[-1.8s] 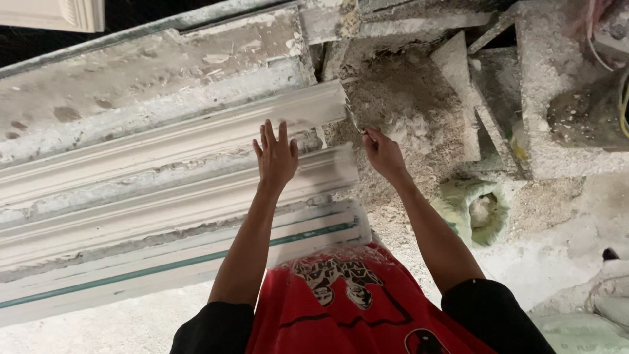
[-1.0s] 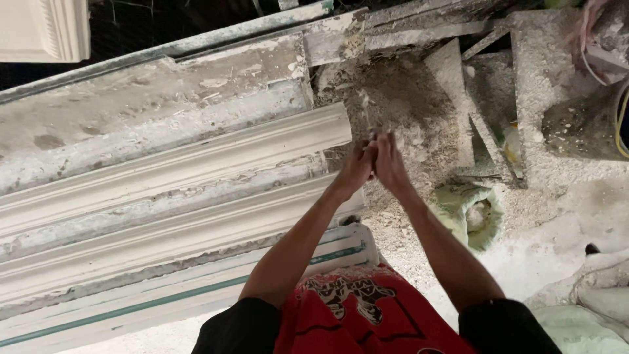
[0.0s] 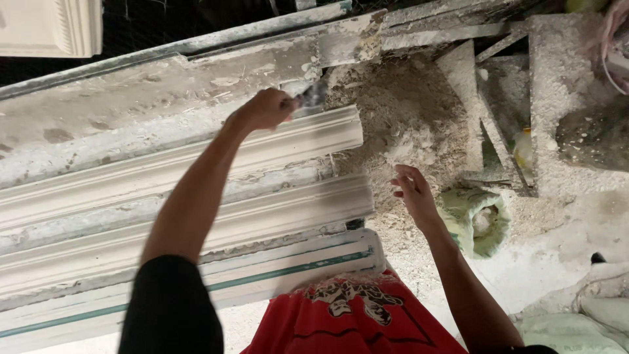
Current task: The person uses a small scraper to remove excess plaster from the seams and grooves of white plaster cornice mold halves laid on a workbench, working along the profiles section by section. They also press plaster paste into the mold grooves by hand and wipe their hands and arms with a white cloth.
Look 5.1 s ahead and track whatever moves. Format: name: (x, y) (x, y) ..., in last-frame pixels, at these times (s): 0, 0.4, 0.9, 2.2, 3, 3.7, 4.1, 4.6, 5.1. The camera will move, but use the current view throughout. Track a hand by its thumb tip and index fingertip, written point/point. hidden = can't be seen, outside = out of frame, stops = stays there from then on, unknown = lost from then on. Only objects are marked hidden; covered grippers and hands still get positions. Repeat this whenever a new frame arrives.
small metal scraper with purple handle: (299, 100) (271, 107) hidden (265, 227) (293, 210) (280, 201) (245, 225) (136, 313) outside
left hand: (301, 104)/(292, 115) (268, 106)/(259, 119) (318, 85)/(317, 82) (263, 242)/(259, 230) (293, 225)/(290, 217) (280, 214)/(277, 207) (248, 239)/(241, 227) (151, 325)/(138, 315) outside
right hand: (400, 172)/(395, 163) (411, 179)/(406, 172) (409, 176)/(404, 168) (342, 203)/(342, 189) (329, 117)/(326, 109) (397, 88)/(406, 77) (309, 139)/(310, 125) (159, 273)/(159, 259) (26, 349)/(28, 339)

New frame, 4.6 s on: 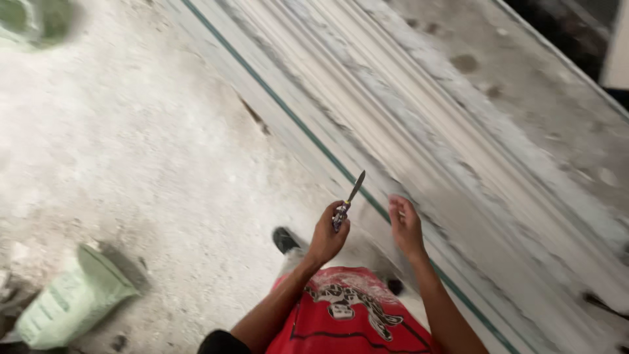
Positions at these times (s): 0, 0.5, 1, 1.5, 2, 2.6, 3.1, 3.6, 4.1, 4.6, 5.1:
small metal scraper with purple handle: (348, 202) (213, 134) (166, 14) outside outside outside outside outside outside outside outside
left hand: (347, 220)/(343, 203) (220, 149)/(211, 137) (174, 35)/(162, 17) outside outside outside outside outside outside outside outside
right hand: (390, 202)/(389, 192) (261, 123)/(261, 117) (220, 1)/outside outside outside outside outside outside outside outside outside

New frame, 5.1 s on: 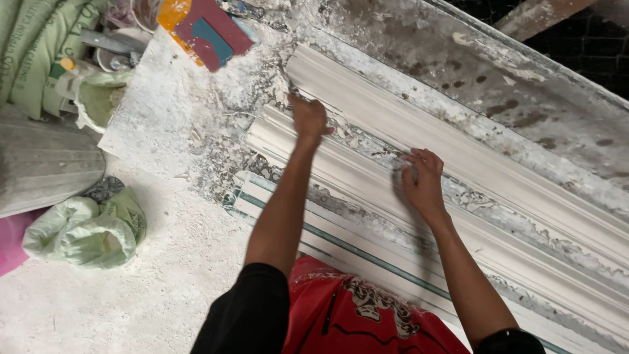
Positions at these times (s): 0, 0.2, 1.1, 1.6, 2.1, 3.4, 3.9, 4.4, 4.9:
small metal scraper with purple handle: (294, 95) (299, 104) (284, 110) (121, 108) (196, 115) (262, 82) (283, 92) (279, 91) (320, 112)
left hand: (317, 102)/(291, 94) (317, 115)/(295, 100) (284, 129)/(272, 111) (150, 131)/(122, 104) (200, 142)/(194, 116) (242, 86)/(256, 78) (262, 98)/(276, 98) (258, 96)/(271, 98) (302, 117)/(312, 119)
right hand: (405, 166)/(402, 154) (411, 171)/(410, 162) (418, 196)/(418, 184) (283, 147)/(280, 138) (288, 148)/(286, 137) (375, 212)/(382, 202) (369, 221)/(376, 213) (365, 225)/(374, 217) (366, 228)/(374, 219)

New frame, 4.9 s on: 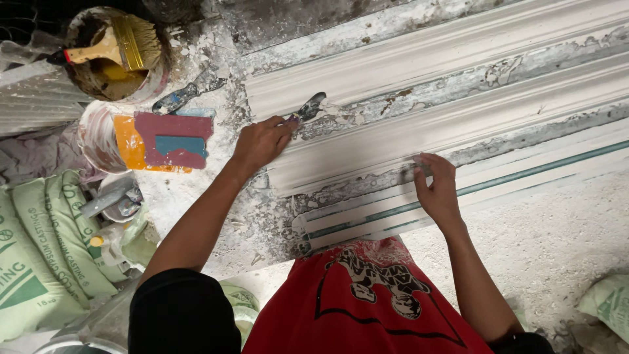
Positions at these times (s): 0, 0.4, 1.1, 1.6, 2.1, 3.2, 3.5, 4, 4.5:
small metal scraper with purple handle: (298, 115) (311, 111) (314, 106) (317, 103) (334, 100) (351, 90) (429, 68) (431, 69) (473, 56)
left hand: (288, 132)/(296, 126) (301, 129)/(308, 123) (301, 122)/(308, 118) (306, 117)/(313, 113) (321, 116)/(327, 113) (342, 104)/(346, 102) (423, 77)/(425, 77) (421, 82)/(428, 77) (460, 70)/(465, 66)
right hand: (417, 172)/(417, 159) (407, 170)/(407, 156) (422, 173)/(423, 161) (414, 165)/(414, 152) (410, 166)/(410, 153) (459, 154)/(461, 141) (486, 139)/(489, 126) (570, 118)/(566, 108) (597, 122)/(595, 111)

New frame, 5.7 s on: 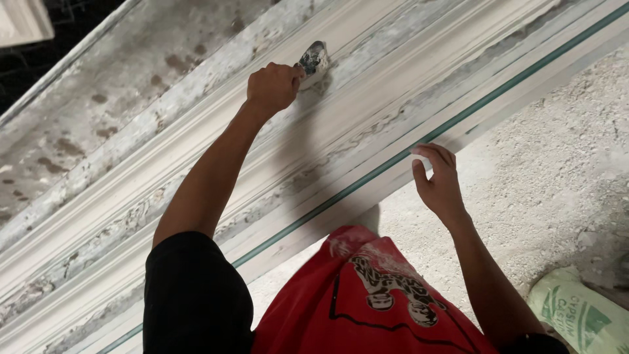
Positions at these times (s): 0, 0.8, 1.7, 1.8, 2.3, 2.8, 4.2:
small metal scraper with purple handle: (304, 69) outside outside outside outside outside outside
left hand: (298, 78)/(304, 77) (415, 7)/(415, 9) (449, 8)/(447, 6) (444, 8)/(442, 4) outside outside outside
right hand: (415, 162)/(412, 150) (542, 44)/(538, 34) outside outside outside outside outside

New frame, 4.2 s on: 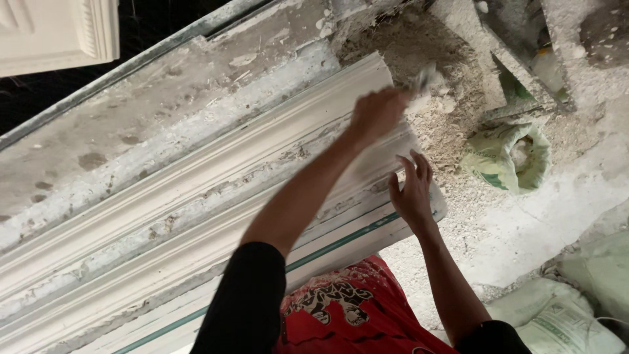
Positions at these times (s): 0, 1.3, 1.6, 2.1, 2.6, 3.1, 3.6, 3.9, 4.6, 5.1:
small metal scraper with purple handle: (414, 88) (312, 70) (323, 61) (318, 68) (230, 264) outside outside outside outside outside
left hand: (406, 98)/(413, 90) (311, 73)/(319, 80) (322, 69)/(315, 76) (308, 81)/(309, 68) (241, 279)/(225, 267) outside outside outside outside outside
right hand: (392, 176)/(399, 158) (390, 166)/(391, 153) (382, 165)/(382, 154) (379, 160)/(378, 149) (287, 203)/(284, 190) (147, 352)/(142, 349) outside outside outside outside

